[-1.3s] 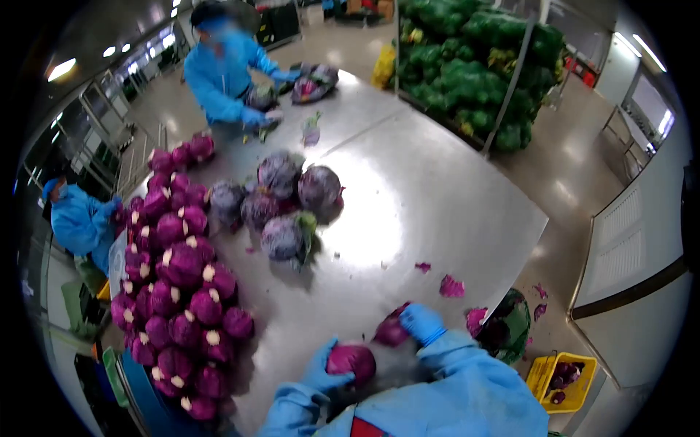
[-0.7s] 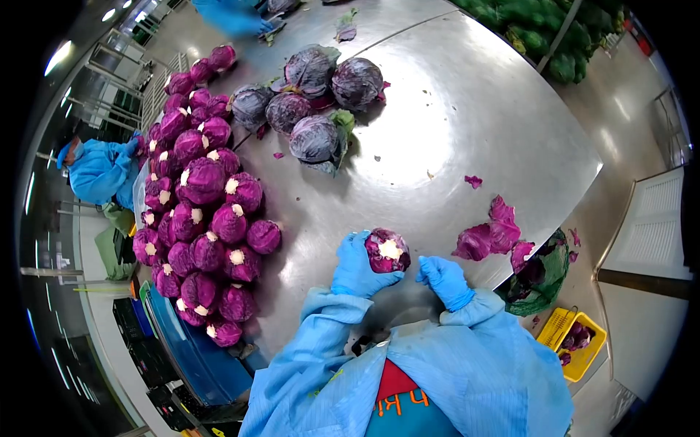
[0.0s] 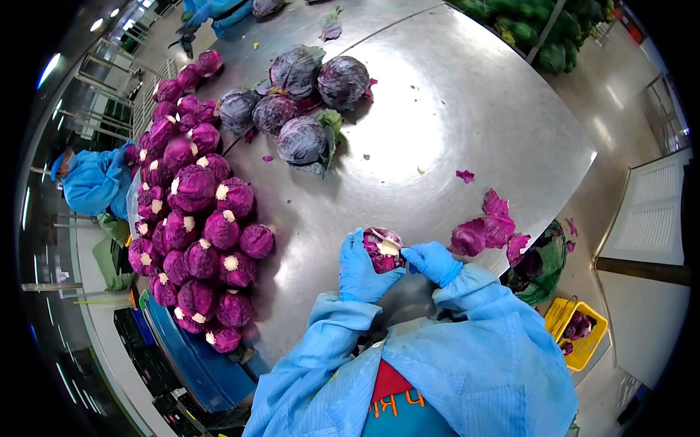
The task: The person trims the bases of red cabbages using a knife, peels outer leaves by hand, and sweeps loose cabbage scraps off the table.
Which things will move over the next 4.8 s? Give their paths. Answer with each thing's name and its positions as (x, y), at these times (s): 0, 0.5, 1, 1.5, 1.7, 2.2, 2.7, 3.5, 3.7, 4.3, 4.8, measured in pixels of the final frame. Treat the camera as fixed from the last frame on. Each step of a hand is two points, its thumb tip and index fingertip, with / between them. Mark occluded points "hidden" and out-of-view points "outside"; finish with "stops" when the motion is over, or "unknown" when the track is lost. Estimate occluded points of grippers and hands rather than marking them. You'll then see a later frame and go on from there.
red cabbage: (383, 250) (384, 246) (386, 250) (392, 253) (377, 265) (352, 266) (350, 269) (380, 263) (384, 261) (385, 258) (390, 263)
curved knife: (390, 243) (391, 232) (408, 222) (391, 223) (415, 215) (392, 223) (366, 231) (409, 240) (417, 237) (417, 233) (431, 186)
small purple cabbage leaf: hidden hidden hidden hidden (412, 247) (449, 215) (463, 216) stops
left hand: (400, 270)/(360, 229) (400, 265)/(359, 228) (400, 272)/(362, 231) (405, 276)/(372, 230) (384, 291)/(361, 245) (357, 298)/(330, 246) (361, 284)/(329, 250) (405, 277)/(373, 253) (408, 272)/(383, 246) (415, 270)/(387, 238) (416, 281)/(399, 243)
right hand: (401, 251)/(410, 266) (398, 240)/(414, 246) (398, 245)/(401, 236) (401, 246)/(403, 236) (415, 237)/(419, 240) (449, 222)/(453, 201) (367, 249)/(368, 246) (394, 267)/(409, 260) (403, 258)/(413, 259) (403, 253)/(410, 247) (438, 198)/(441, 192)

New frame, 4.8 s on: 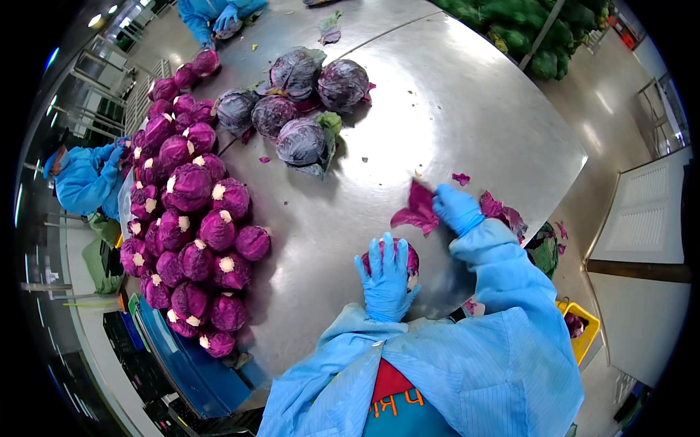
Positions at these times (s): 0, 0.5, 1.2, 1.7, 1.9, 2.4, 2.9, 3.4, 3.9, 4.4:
red cabbage: (390, 263) (382, 262) (365, 288) (361, 283) (360, 283) (343, 278) (353, 273) (356, 272) (366, 270) (375, 261)
curved knife: (429, 188) (376, 251) (366, 254) (359, 256) (343, 249) (414, 211) (365, 250) (376, 247) (379, 255) (382, 264)
purple cabbage leaf: (422, 200) (448, 198) stops
purple cabbage leaf: hidden hidden hidden hidden hidden hidden hidden hidden (445, 230) (422, 239)
left hand: (416, 281)/(400, 242) (400, 285)/(367, 247) (375, 310)/(356, 281) (376, 305)/(342, 267) (374, 306)/(336, 259) (352, 291)/(322, 260) (362, 275)/(343, 259) (364, 274)/(350, 252) (364, 264)/(332, 245) (392, 282)/(352, 241)
right hand: (436, 200)/(439, 194) (383, 282)/(388, 265) (393, 256)/(393, 237) (359, 264)/(362, 255) (358, 264)/(364, 256) (418, 232)/(422, 226) (361, 269)/(362, 248) (375, 257)/(382, 253) (458, 216)/(466, 207) (393, 280)/(403, 283)

